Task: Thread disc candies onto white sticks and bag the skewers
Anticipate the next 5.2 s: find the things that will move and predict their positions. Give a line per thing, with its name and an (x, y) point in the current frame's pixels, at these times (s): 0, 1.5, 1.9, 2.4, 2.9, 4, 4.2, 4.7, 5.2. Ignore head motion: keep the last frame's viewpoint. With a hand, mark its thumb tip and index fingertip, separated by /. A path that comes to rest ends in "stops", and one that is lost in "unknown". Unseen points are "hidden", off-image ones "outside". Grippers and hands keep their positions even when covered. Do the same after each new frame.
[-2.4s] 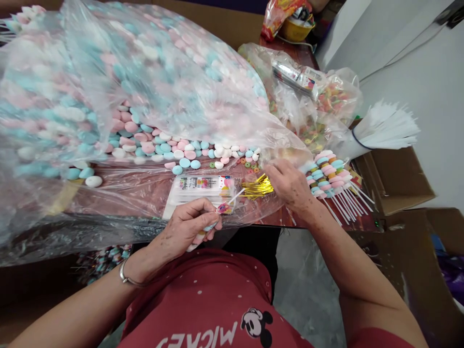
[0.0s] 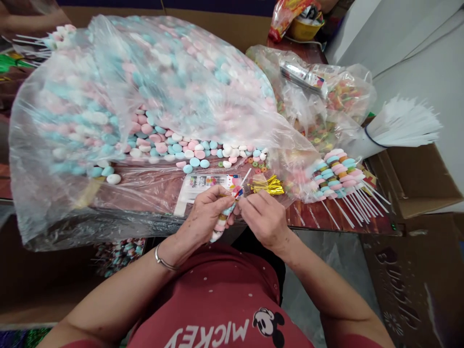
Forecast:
bagged candy skewer: (225, 213) (208, 237) (175, 195) hidden hidden hidden hidden hidden hidden
gold twist tie: (239, 199) (218, 185) hidden hidden hidden hidden hidden hidden hidden
clear printed candy sleeve: hidden hidden hidden hidden (212, 175) (222, 206) (231, 202) (223, 215) (224, 218)
left hand: (239, 198)/(230, 201) (157, 178)/(216, 198) (181, 203)/(178, 192) unknown
right hand: (242, 206)/(237, 209) (223, 190)/(222, 199) (182, 228)/(177, 232) (235, 180)/(233, 183) (237, 172)/(233, 177) (245, 190)/(242, 199) (245, 193)/(243, 204) (241, 199)/(237, 193) (239, 201)/(242, 209)

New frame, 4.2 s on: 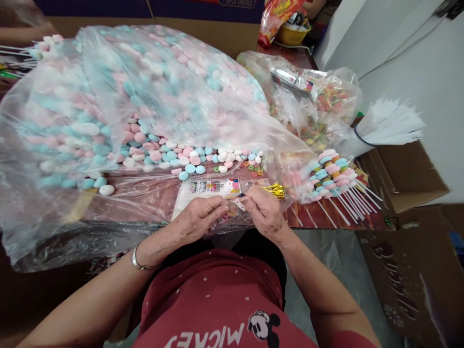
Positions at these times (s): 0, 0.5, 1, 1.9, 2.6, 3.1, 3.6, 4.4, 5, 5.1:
clear printed candy sleeve: (228, 208) (221, 221) (222, 225) (227, 231) (213, 228) (209, 228) (216, 226) (211, 233) stops
mostly pink candy skewer: hidden hidden hidden hidden (279, 197) (268, 206) (276, 200) (268, 216) (260, 221) (258, 218)
left hand: (230, 209)/(226, 219) (229, 211)/(230, 218) (228, 211)/(225, 220) (234, 219)/(233, 222) (226, 219)/(221, 222) (229, 219)/(222, 218) (225, 216)/(222, 223) (231, 224)/(220, 231) (231, 226)/(218, 229) (232, 228)/(220, 231)
right hand: (242, 198)/(241, 209) (239, 204)/(234, 199) (237, 206)/(240, 214) (352, 192)/(349, 193) (310, 205)/(304, 198) (300, 210)/(292, 205) (308, 204)/(302, 200) (301, 216)/(295, 217) (293, 215)/(287, 214) (291, 215)/(285, 215)

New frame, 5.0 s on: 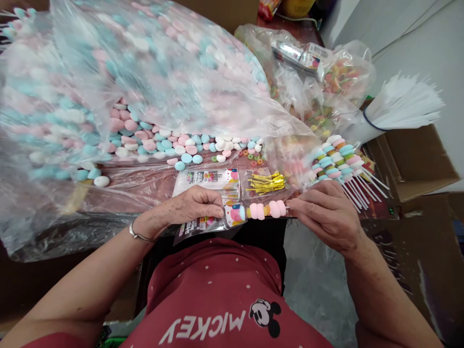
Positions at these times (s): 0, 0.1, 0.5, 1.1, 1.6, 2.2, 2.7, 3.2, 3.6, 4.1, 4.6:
clear printed candy sleeve: (207, 222) (208, 225) (203, 231) (228, 229) (214, 191) (188, 175) (204, 166) (193, 163) (208, 173) (217, 189) (212, 187)
mostly pink candy skewer: (260, 211) (257, 208) (250, 212) (238, 227) (230, 216) (218, 202) (220, 201) (219, 198) (223, 193) (220, 191) (212, 188)
left hand: (229, 216)/(216, 220) (230, 218)/(218, 221) (227, 228)/(222, 226) (241, 245)/(242, 228) (258, 236)/(279, 222) (207, 160)/(204, 163) (222, 163)/(218, 172) (198, 147)/(207, 151) (221, 152)/(215, 168) (218, 163)/(223, 166) (222, 159)/(209, 177)
right hand: (294, 205)/(287, 204) (292, 205)/(285, 205) (283, 206)/(277, 207) (262, 220)/(265, 230) (253, 222)/(247, 228) (244, 223)/(236, 223) (230, 224)/(228, 233) (239, 225)/(233, 229) (241, 219)/(234, 219) (234, 211)/(241, 225) (233, 217)/(233, 229)

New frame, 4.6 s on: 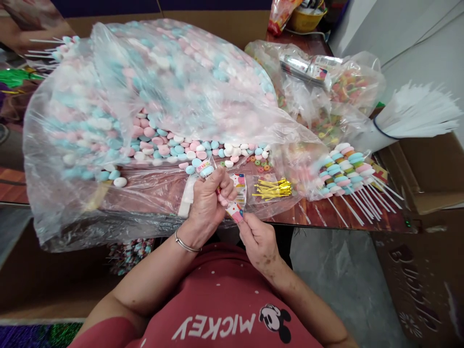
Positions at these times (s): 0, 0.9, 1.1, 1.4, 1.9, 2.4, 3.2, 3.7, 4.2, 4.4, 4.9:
clear printed candy sleeve: (220, 190) (209, 217) (201, 243) (210, 242) (207, 243) (239, 206) (233, 210) (229, 210) (231, 212) (241, 221) (236, 218)
mostly pink candy skewer: (220, 191) (210, 217) (201, 243) (210, 242) (207, 243) (237, 208) (231, 213) (228, 212) (230, 214) (240, 221) (236, 219)
gold twist tie: hidden hidden hidden hidden hidden hidden hidden hidden (287, 185) (261, 198) (247, 196)
left hand: (231, 165)/(218, 182) (192, 161)/(203, 162) (229, 233)/(225, 233) (242, 231)/(231, 242) (243, 232)/(231, 240) (240, 216)/(237, 224) (246, 206)/(233, 213) (242, 199)/(230, 205) (247, 201)/(233, 206) (257, 203)/(245, 208) (252, 198)/(240, 199)
right hand: (239, 221)/(239, 234) (239, 223)/(235, 230) (232, 229)/(235, 234) (236, 226)/(240, 231) (241, 232)/(234, 226) (274, 195)/(267, 198) (291, 181)/(287, 185) (307, 182)/(298, 181) (298, 181)/(290, 183) (272, 190)/(262, 194) (258, 201)/(251, 207)

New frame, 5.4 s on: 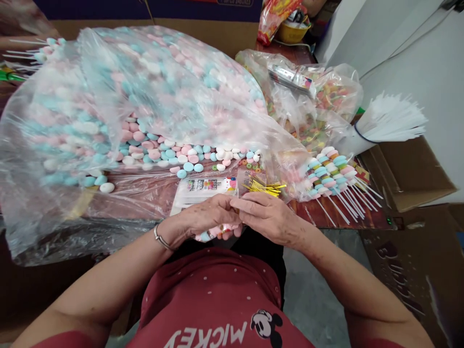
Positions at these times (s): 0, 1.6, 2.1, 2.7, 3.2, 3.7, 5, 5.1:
clear printed candy sleeve: (216, 232) (190, 197) hidden hidden hidden hidden hidden hidden
mostly pink candy skewer: (216, 232) (190, 194) hidden hidden hidden hidden hidden hidden
clear printed candy sleeve: hidden hidden hidden (198, 189) (218, 200) (217, 218) (232, 217) (230, 220)
left hand: (244, 226)/(241, 226) (203, 204)/(207, 198) unknown
right hand: (243, 223)/(236, 224) (193, 225)/(188, 231) (226, 182)/(228, 184) (218, 190)/(212, 186) (238, 196)/(232, 194) (239, 197)/(240, 206) (276, 198)/(268, 191) (321, 191)/(310, 183)

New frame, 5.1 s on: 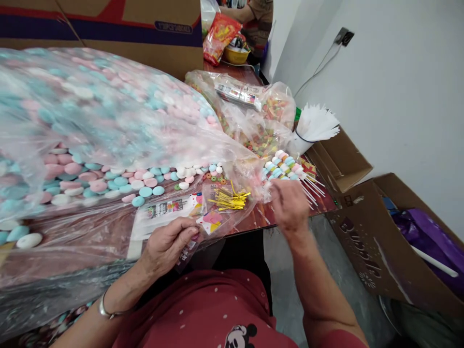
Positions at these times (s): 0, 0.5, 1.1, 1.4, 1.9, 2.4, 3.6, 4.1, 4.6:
clear printed candy sleeve: (197, 237) (190, 234) (179, 240) (180, 240) (177, 243) (175, 248) (182, 249) (195, 247) (151, 215)
mostly blue candy skewer: hidden (300, 164) (231, 212) (231, 218) (228, 223) (225, 227) (208, 234) (203, 244) hidden
left hand: (196, 228)/(199, 235) (189, 225)/(193, 228) (188, 228)/(187, 233) (189, 227)/(187, 235) (189, 230)/(187, 238) (190, 236)/(187, 242) (191, 255)/(195, 246) (199, 256)/(214, 230) (234, 269)/(240, 228)
right hand: (273, 189)/(264, 184) (316, 188)/(307, 186) (267, 213)/(259, 213) (268, 217)/(260, 216) (262, 214)/(257, 218) (258, 216)/(254, 221) (242, 223)/(240, 229) (229, 234)/(232, 245) (225, 243)/(222, 253)

